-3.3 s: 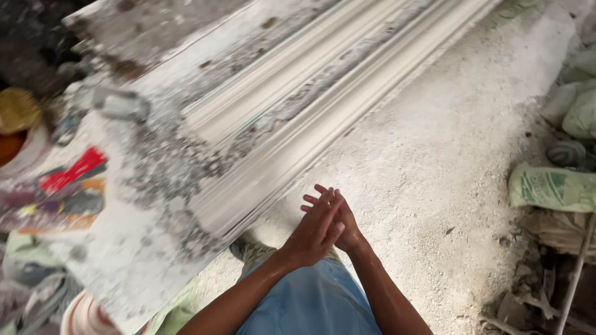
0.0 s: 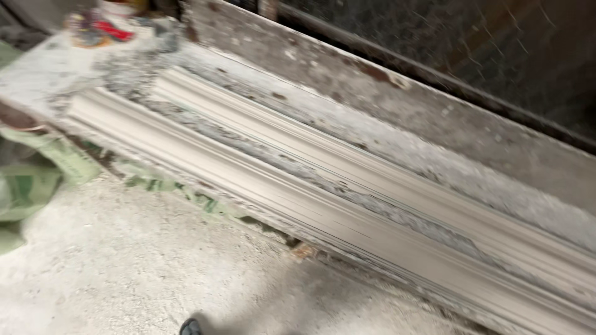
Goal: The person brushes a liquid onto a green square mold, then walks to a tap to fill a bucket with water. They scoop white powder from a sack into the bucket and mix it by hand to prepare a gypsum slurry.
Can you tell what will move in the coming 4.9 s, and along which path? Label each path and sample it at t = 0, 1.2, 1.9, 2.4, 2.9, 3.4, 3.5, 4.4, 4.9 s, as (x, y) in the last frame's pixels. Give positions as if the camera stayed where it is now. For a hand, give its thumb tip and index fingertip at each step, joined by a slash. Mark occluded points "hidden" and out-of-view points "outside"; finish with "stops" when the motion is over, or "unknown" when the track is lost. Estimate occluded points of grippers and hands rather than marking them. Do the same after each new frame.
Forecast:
green square mold: hidden outside (32, 67) (55, 78) (57, 81) (62, 85) (63, 86) (60, 72) (60, 72)
wide paintbrush with yellow bristles: (148, 3) (148, 3) (148, 3) (148, 3) (148, 3) (148, 3) (148, 3) (149, 3) outside
left hand: (304, 332)/(298, 327) outside outside outside outside outside outside outside outside
right hand: (307, 317)/(330, 316) (65, 109)/(88, 100) (88, 85)/(98, 99) (112, 99)/(127, 106) (109, 95)/(127, 99) (111, 93)/(133, 100) (112, 95)/(134, 103) (133, 77)/(143, 80) (139, 101)/(144, 102)

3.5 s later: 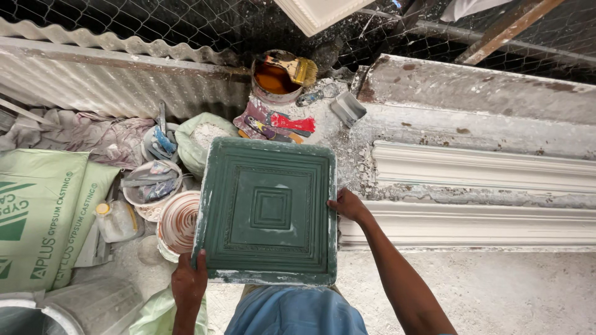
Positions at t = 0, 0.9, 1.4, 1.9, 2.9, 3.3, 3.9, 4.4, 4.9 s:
wide paintbrush with yellow bristles: (295, 69) (292, 68) (269, 57) (274, 44) (230, 103) (221, 136) (207, 153) (151, 203) (263, 224)
left hand: (203, 245)/(195, 247) (291, 53)/(281, 59) (280, 52)/(274, 55) (279, 40)/(276, 35) (236, 128)/(221, 113) (246, 158)/(245, 148) (217, 163)/(221, 155) (201, 204)/(204, 200) (263, 222)/(267, 214)
right hand: (321, 199)/(334, 194) (335, 173)/(334, 168) (335, 190)/(332, 187) (334, 190)/(330, 187) (345, 223)/(341, 220) (341, 239)/(339, 235) (329, 252)/(328, 242) (330, 251)/(329, 245) (333, 255)/(326, 255)

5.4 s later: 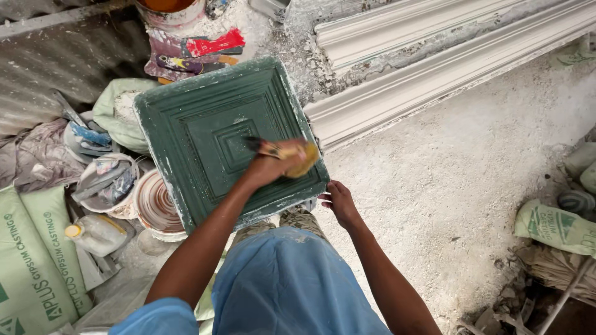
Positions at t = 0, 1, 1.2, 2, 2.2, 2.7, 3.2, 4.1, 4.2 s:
wide paintbrush with yellow bristles: (287, 154) (215, 195) (199, 200) (254, 178) (281, 158) (300, 159) (298, 147) (285, 134) (281, 123)
left hand: (303, 155)/(303, 141) (227, 199)/(227, 186) (209, 205)/(210, 193) (266, 173)/(268, 162) (296, 151)/(295, 140) (313, 164)/(322, 151) (313, 147)/(316, 135) (298, 135)/(301, 125) (291, 122)/(293, 113)
right hand: (326, 177)/(318, 176) (326, 181)/(320, 181) (327, 182)/(320, 182) (327, 179)/(322, 181) (328, 175)/(322, 178) (329, 172)/(323, 177) (331, 165)/(324, 170) (327, 177)/(325, 186) (326, 179)/(324, 189)

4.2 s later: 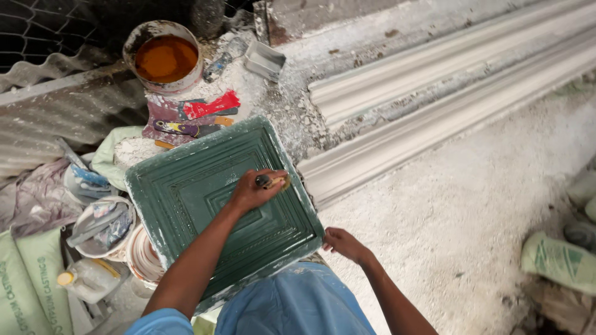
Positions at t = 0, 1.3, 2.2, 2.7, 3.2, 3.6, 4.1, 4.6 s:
wide paintbrush with yellow bristles: (274, 182) (212, 155) (131, 168) (178, 223) (185, 235) (166, 181) (226, 256) (271, 189)
left hand: (283, 182)/(285, 171) (218, 149)/(212, 131) (142, 170)/(139, 156) (179, 227)/(177, 209) (191, 241)/(185, 246) (175, 181)/(166, 162) (233, 244)/(224, 229) (269, 189)/(275, 172)
right hand: (320, 233)/(319, 242) (267, 152)/(281, 161) (268, 148)/(280, 157) (269, 147)/(277, 157) (272, 145)/(279, 155) (274, 142)/(280, 151) (272, 145)/(277, 154) (271, 146)/(278, 156)

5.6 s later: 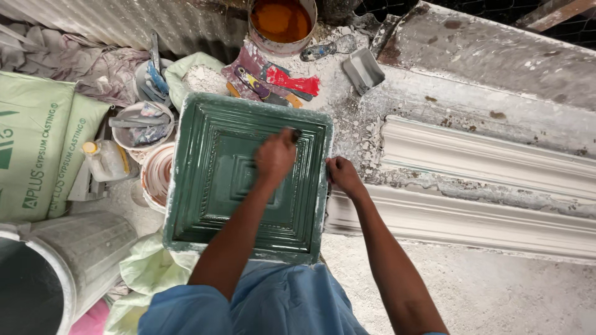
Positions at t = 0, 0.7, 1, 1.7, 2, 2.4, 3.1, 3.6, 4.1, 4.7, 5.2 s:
wide paintbrush with yellow bristles: (293, 136) (206, 224) (247, 162) (287, 204) (297, 190) (314, 141) (220, 206) (259, 111) (309, 221) (238, 224) (227, 156)
left hand: (287, 135)/(284, 125) (214, 224)/(225, 207) (247, 169)/(258, 155) (287, 199)/(293, 194) (300, 193)/(306, 178) (319, 146)/(328, 131) (225, 216)/(227, 210) (262, 115)/(260, 87) (322, 227)/(335, 202) (245, 238)/(252, 226) (226, 168)/(242, 149)
right hand: (324, 154)/(325, 168) (327, 153)/(326, 165) (332, 159)/(330, 164) (327, 236)/(330, 231) (325, 235)/(327, 231) (324, 236)/(327, 233) (323, 240)/(325, 238) stops

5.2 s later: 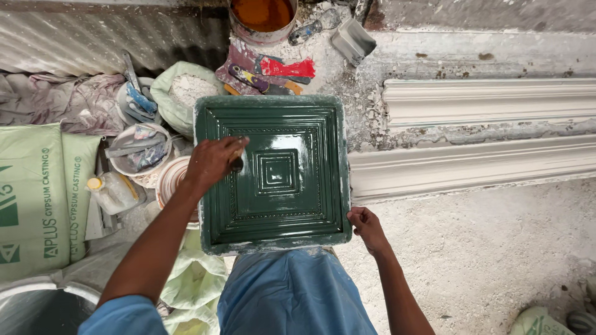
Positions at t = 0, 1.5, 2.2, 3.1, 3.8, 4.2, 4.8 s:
wide paintbrush with yellow bristles: (237, 157) (330, 144) (231, 167) (330, 176) outside outside outside
left hand: (239, 169)/(250, 146) (336, 143)/(341, 125) (224, 167)/(224, 155) (341, 182)/(341, 175) outside (170, 86)/(159, 73) (188, 205)/(185, 223)
right hand: (348, 212)/(348, 212) (347, 213)/(348, 213) (348, 215)/(352, 219) (364, 214)/(354, 217) (359, 197)/(353, 199) (337, 179)/(333, 181) (301, 187)/(299, 188)

